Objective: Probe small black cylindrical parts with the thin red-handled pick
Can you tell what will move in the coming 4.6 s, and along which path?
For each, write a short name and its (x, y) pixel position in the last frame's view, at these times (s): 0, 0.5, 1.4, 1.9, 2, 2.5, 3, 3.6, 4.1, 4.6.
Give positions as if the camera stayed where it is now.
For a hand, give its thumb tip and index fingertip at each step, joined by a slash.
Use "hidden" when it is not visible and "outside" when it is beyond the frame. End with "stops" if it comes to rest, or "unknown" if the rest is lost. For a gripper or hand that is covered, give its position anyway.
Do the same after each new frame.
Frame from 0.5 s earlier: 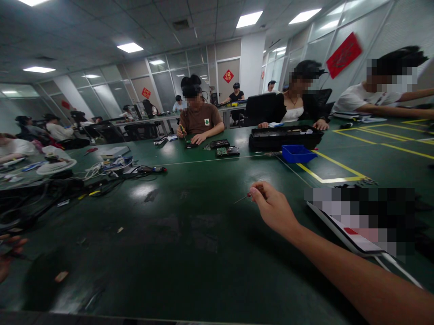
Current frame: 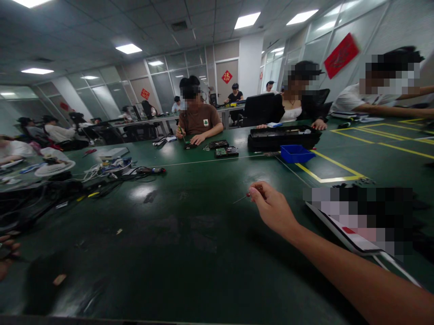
small black cylindrical part: hidden (41, 227) (227, 200) stops
right hand: (251, 188)/(248, 193) (250, 188)/(247, 191) (254, 187)/(251, 191) (253, 188)/(250, 189) (254, 187)/(251, 188) (254, 183)/(252, 188) (250, 187)/(251, 192) (253, 191)/(245, 189) (253, 190)/(248, 191) (259, 180)/(258, 186)

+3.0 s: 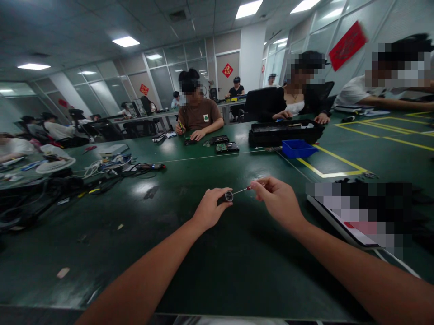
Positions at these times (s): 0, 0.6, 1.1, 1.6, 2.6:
right hand: (251, 182)/(251, 188) (254, 187)/(245, 184) (253, 185)/(248, 187) (260, 175)/(258, 182) (254, 182)/(252, 185)

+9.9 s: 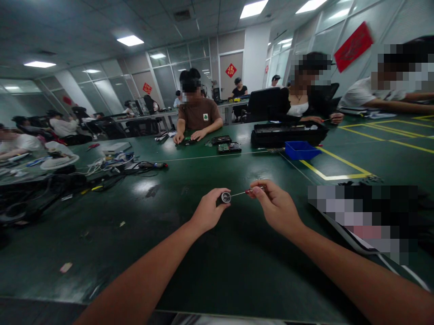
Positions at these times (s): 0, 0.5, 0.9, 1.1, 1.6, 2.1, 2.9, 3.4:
small black cylindrical part: (224, 198) (225, 199) (225, 199) (224, 198) (226, 195) (226, 199) (215, 186) (227, 198)
left hand: (228, 204)/(231, 192) (230, 206)/(232, 193) (230, 206)/(233, 193) (230, 205)/(232, 192) (231, 202)/(233, 189) (231, 205)/(233, 192) (220, 189)/(219, 180) (233, 202)/(234, 198)
right hand: (253, 187)/(249, 186) (250, 191)/(248, 192) (252, 189)/(246, 192) (253, 190)/(245, 189) (259, 178)/(255, 185) (258, 181)/(255, 186) stops

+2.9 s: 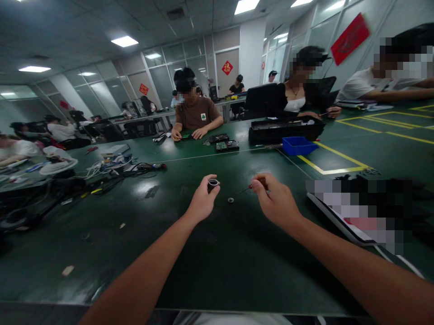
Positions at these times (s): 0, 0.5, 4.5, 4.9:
small black cylindrical part: (213, 185) (226, 196) hidden hidden
left hand: (218, 187)/(218, 178) (232, 200)/(233, 196) unknown
right hand: (253, 181)/(250, 184) (254, 181)/(251, 183) (245, 187)/(243, 190) (248, 185)/(245, 183)

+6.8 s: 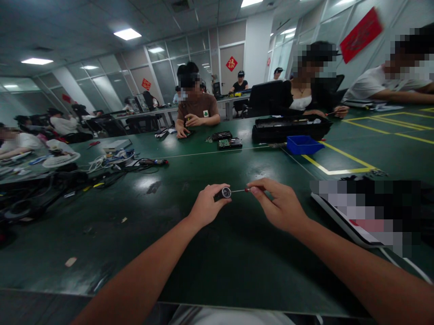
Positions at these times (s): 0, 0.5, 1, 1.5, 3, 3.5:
small black cylindrical part: (224, 193) (225, 195) (224, 193) (223, 193) (224, 196) (217, 186)
small round metal insert: hidden hidden hidden (227, 192) (230, 196) (238, 204)
left hand: (230, 199)/(231, 187) (231, 201)/(232, 189) (230, 199)/(231, 187) (229, 199)/(231, 186) (230, 202)/(230, 189) (224, 189)/(223, 181)
right hand: (252, 189)/(245, 189) (255, 187)/(246, 182) (256, 178)/(252, 182) (262, 174)/(257, 179) (257, 180)/(253, 184) (258, 180)/(254, 184)

